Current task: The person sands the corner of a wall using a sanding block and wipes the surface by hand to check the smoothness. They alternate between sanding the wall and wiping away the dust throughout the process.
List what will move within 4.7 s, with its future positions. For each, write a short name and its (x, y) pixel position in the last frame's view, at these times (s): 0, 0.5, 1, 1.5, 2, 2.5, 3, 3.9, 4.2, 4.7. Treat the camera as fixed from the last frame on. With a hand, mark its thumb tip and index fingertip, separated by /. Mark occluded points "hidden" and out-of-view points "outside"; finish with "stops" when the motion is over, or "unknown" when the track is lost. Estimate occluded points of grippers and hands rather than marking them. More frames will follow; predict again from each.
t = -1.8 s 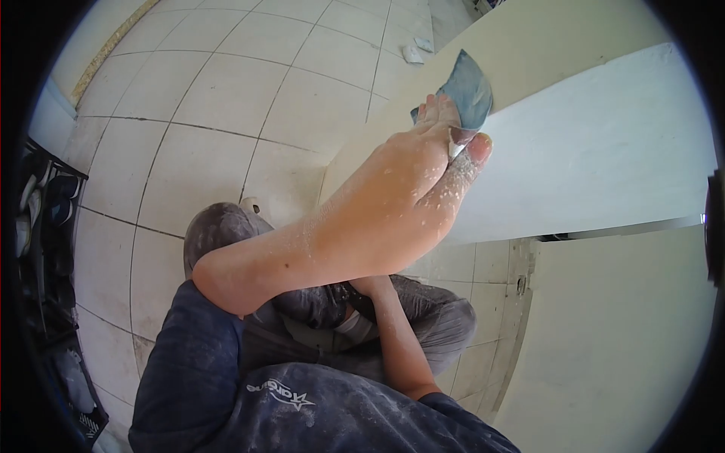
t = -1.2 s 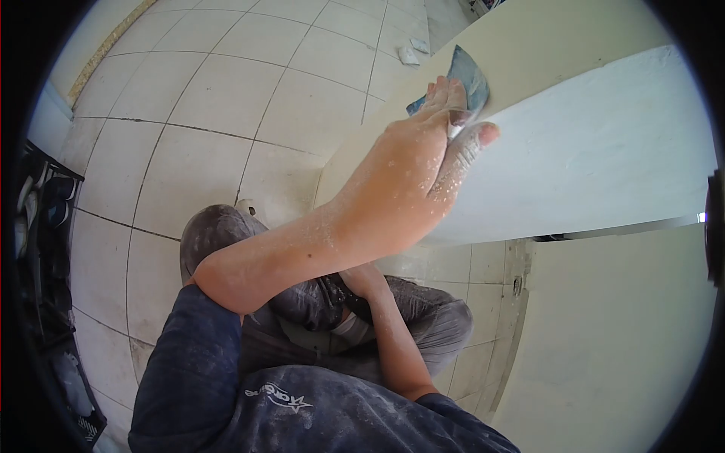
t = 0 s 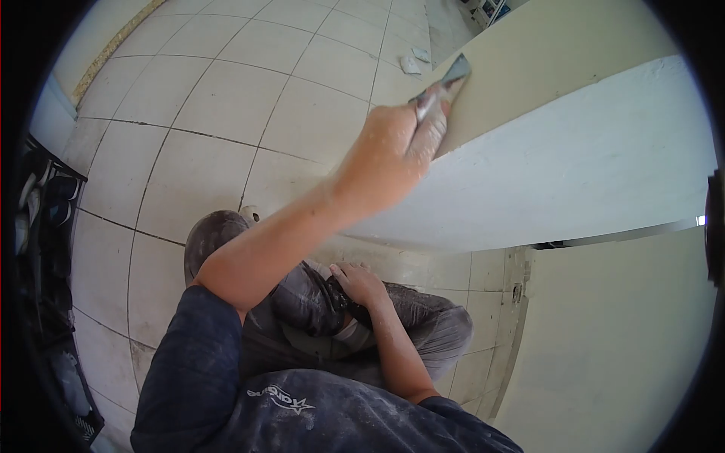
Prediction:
blue sandpaper sheet: (450, 79) (474, 92) (463, 94) (486, 118) (380, 60) (452, 100) (442, 72) (418, 95) (416, 91) (417, 138)
left hand: (438, 127)/(435, 127) (468, 157)/(458, 138) (465, 111)/(429, 140) (504, 205)/(474, 121) (390, 85)/(377, 104) (474, 126)/(446, 162) (445, 100)/(439, 110) (415, 110)/(404, 138) (419, 114)/(406, 132) (425, 109)/(401, 128)

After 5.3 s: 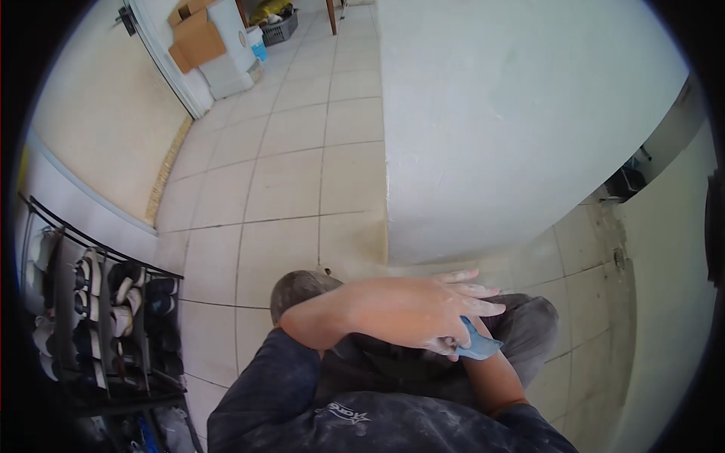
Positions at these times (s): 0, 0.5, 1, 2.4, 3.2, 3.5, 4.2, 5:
blue sandpaper sheet: (478, 343) (501, 302) (478, 278) (382, 182) (389, 194) (387, 185) (385, 183) (383, 206)
left hand: (447, 363)/(469, 345) (411, 153)/(378, 177) (372, 159)/(353, 176) (367, 142)/(363, 160) (382, 158)/(379, 167) (380, 156)/(377, 168) (378, 167)/(361, 179) (382, 180)/(368, 188)
right hand: (435, 292)/(408, 279) (518, 267)/(509, 232) (502, 252)/(502, 237) (388, 148)/(412, 168) (388, 173)/(412, 194) (385, 166)/(408, 186) (391, 158)/(415, 177) (398, 189)/(398, 206)

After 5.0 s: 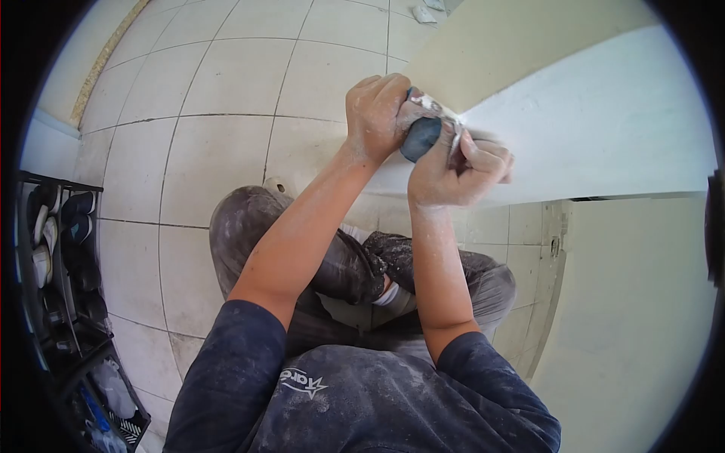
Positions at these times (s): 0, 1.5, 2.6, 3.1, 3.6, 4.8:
blue sandpaper sheet: (424, 134) (412, 150) (382, 149) (411, 138) (477, 108) (570, 231)
left hand: (438, 102)/(401, 102) (295, 45)/(327, 68) (214, 50)/(245, 52) (185, 76)/(192, 64) (248, 59)/(265, 61) (516, 146)/(562, 122)
right hand: (452, 121)/(454, 144) (442, 132)/(450, 153) (422, 130)/(434, 150) (449, 126)/(456, 144) (527, 98)/(536, 125) (568, 236)/(569, 224)

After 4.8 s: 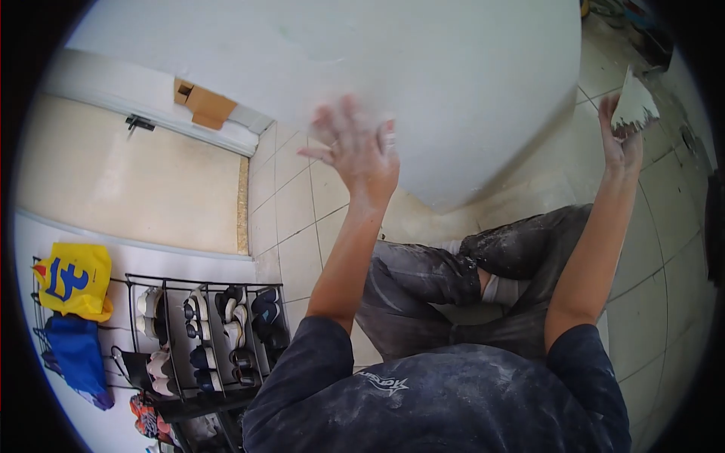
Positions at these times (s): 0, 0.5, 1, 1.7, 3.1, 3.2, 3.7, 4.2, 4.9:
blue sandpaper sheet: (634, 104) (640, 192) (596, 108) (634, 127) (631, 124) (631, 124) (629, 116) (417, 111) (407, 76)
left hand: (385, 125)/(344, 101) (393, 211)/(388, 199) (383, 215)/(376, 203) (424, 147)/(382, 133) (409, 99)/(391, 48) (409, 99)/(393, 51) (411, 133)/(382, 102) (411, 165)/(388, 144) (404, 172)/(387, 144)
right hand: (636, 112)/(628, 98) (634, 123)/(634, 106) (624, 102)/(626, 94) (654, 130)/(646, 127) (648, 125)/(640, 121) (647, 125)/(640, 120) (645, 95)/(647, 104) (422, 65)/(439, 73) (399, 45)/(420, 68)

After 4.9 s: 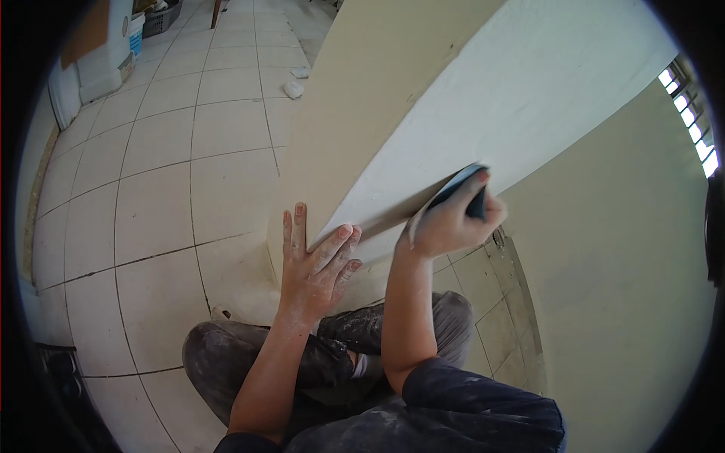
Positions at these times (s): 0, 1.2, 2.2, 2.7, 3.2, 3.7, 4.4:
blue sandpaper sheet: (455, 190) (429, 205) (510, 178) (513, 175) (454, 203) (445, 207) (538, 232)
left hand: (358, 263)/(356, 229) (351, 256)/(359, 230) (348, 258)/(358, 230) (347, 254)/(358, 228) (346, 256)/(360, 229) (348, 255)/(358, 226) (349, 260)/(336, 229)
right hand: (484, 172)/(472, 193) (474, 181)/(456, 201) (528, 159)/(507, 173) (535, 151)/(517, 164) (492, 175)/(478, 193) (484, 177)/(470, 199) (565, 230)/(558, 240)

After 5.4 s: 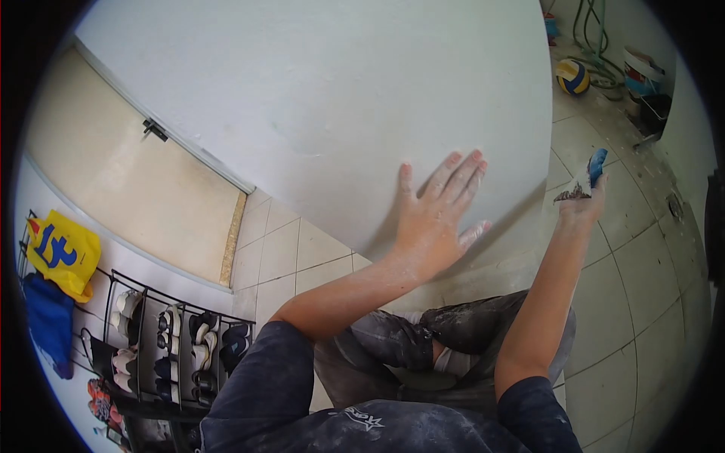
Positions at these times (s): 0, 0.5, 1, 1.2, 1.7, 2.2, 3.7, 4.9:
blue sandpaper sheet: (587, 178) (586, 173) (585, 171) (582, 171) (571, 155) (346, 227) (337, 222) (353, 230)
left hand: (477, 216)/(480, 160) (412, 294)/(401, 261) (294, 201)/(275, 230) (336, 216)/(318, 223) (344, 279)/(340, 268) (359, 254)/(356, 244) (337, 239)/(333, 247) (328, 229)/(329, 234)
right hand: (606, 175)/(594, 163) (601, 168)/(589, 161) (597, 160)/(586, 153) (591, 159)/(582, 151) (580, 130)/(586, 128) (326, 236)/(347, 215) (322, 216)/(343, 214) (336, 216)/(362, 214)

